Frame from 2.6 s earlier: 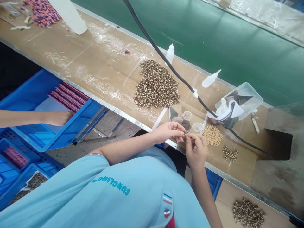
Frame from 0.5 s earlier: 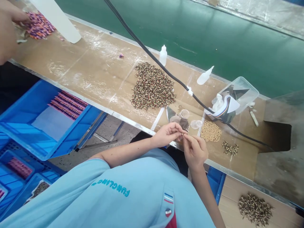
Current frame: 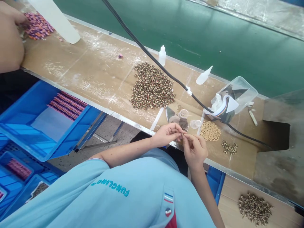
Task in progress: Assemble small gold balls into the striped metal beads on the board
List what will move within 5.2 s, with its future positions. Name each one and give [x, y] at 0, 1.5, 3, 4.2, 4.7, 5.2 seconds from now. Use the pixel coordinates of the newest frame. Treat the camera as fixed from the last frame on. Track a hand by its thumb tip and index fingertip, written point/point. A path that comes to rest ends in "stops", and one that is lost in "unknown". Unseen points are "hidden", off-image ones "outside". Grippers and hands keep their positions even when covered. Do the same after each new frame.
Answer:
striped metal bead: [182, 134] [236, 149] hidden hidden hidden hidden
thin applicator stick: hidden [188, 140] [188, 140] [184, 116] [186, 116] [182, 119]
left hand: [185, 135]/[181, 133] [152, 107]/[152, 109] [172, 118]/[172, 116] [175, 120]/[172, 119] stops
right hand: [185, 137]/[184, 136] [231, 149]/[228, 146] [216, 137]/[215, 138] [183, 114]/[186, 116] [194, 114]/[195, 116] [187, 118]/[189, 120]

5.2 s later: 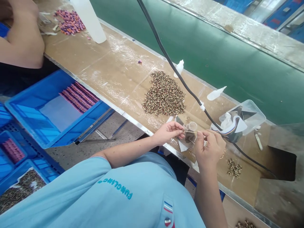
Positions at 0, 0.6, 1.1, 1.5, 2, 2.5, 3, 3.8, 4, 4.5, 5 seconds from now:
striped metal bead: [184, 130] [184, 131] [184, 131] [184, 131] [185, 132] [189, 139] [189, 141] stops
thin applicator stick: [191, 132] [191, 131] [191, 132] [197, 132] [196, 153] [196, 153] [196, 153] hidden hidden hidden hidden
small gold ball: hidden hidden hidden hidden hidden hidden [207, 151] [190, 142] stops
left hand: [184, 131]/[182, 130] [186, 132]/[182, 130] [185, 132]/[182, 131] [185, 132]/[182, 131] [186, 134]/[182, 132] [190, 140]/[186, 137] [191, 143]/[186, 139] stops
right hand: [199, 132]/[198, 134] [197, 132]/[196, 134] [197, 132]/[197, 134] [205, 132]/[205, 134] [206, 138]/[205, 137] [211, 158]/[208, 158] [208, 152]/[207, 154] [191, 143]/[189, 143] stops

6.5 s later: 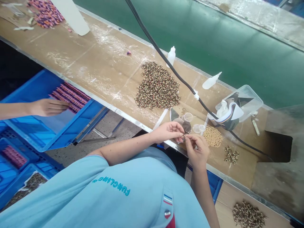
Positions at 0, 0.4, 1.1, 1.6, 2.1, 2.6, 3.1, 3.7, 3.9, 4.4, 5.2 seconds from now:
striped metal bead: [184, 136] [184, 135] [184, 134] [184, 136] [185, 135] [185, 137] [201, 144] hidden hidden hidden [221, 150]
thin applicator stick: [190, 144] [190, 144] [190, 144] [190, 144] [190, 144] [190, 144] [190, 144] [190, 144] [190, 144] [190, 144] [189, 118]
left hand: [186, 135]/[183, 133] [186, 134]/[182, 132] [187, 133]/[181, 131] [187, 135]/[182, 133] [186, 134]/[182, 132] [186, 136]/[182, 134] [186, 138]/[183, 135] [157, 112]/[160, 114] [147, 106]/[148, 109] [150, 110]/[152, 112] [183, 121]/[178, 121]
right hand: [187, 137]/[185, 137] [187, 138]/[184, 134] [186, 138]/[184, 133] [187, 136]/[184, 137] [187, 136]/[185, 137] [185, 139]/[185, 138] [201, 143]/[202, 144] [218, 151]/[221, 148] [216, 148]/[217, 146] [209, 141]/[210, 140] [194, 115]/[196, 114]

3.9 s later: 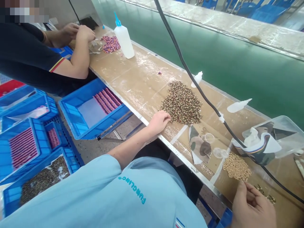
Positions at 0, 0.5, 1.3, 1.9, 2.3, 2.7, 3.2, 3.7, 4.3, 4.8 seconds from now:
thin applicator stick: [208, 168] [208, 168] [210, 139] [210, 140] [210, 145] [209, 145] [209, 145] [209, 146] [213, 155] [213, 169]
left hand: [168, 119]/[170, 122] [170, 123]/[172, 125] [205, 142]/[199, 139] [204, 143]/[198, 141] [203, 143]/[198, 141] [203, 143]/[198, 141] [203, 144]/[198, 141] [203, 143]/[198, 142] [203, 145]/[198, 142] [204, 146]/[199, 143]
right hand: [241, 182]/[242, 180] [234, 170]/[234, 170] [217, 137]/[219, 137] [217, 139]/[217, 143] [221, 148]/[220, 152] [218, 147]/[217, 151] [219, 148]/[218, 152] [219, 148]/[218, 152] [220, 142]/[219, 146] [239, 179]/[236, 181]

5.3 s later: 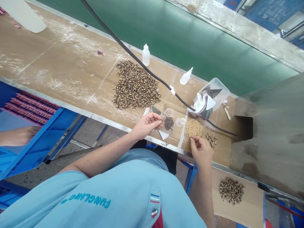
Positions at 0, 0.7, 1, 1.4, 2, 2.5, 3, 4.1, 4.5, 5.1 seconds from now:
striped metal bead: [162, 120] [164, 123] [167, 127] [167, 127] [168, 129] stops
small gold ball: hidden [190, 136] [172, 130] [170, 129] [169, 129] hidden hidden hidden hidden hidden
left hand: [163, 122]/[160, 121] [166, 125]/[162, 124] [169, 128]/[165, 127] [168, 127]/[164, 126] [169, 130]/[165, 128] [170, 131]/[167, 129] stops
right hand: [192, 138]/[191, 139] [190, 138]/[189, 139] [173, 132]/[172, 133] [171, 131]/[169, 129] [170, 132]/[169, 131] [170, 133]/[169, 132] stops

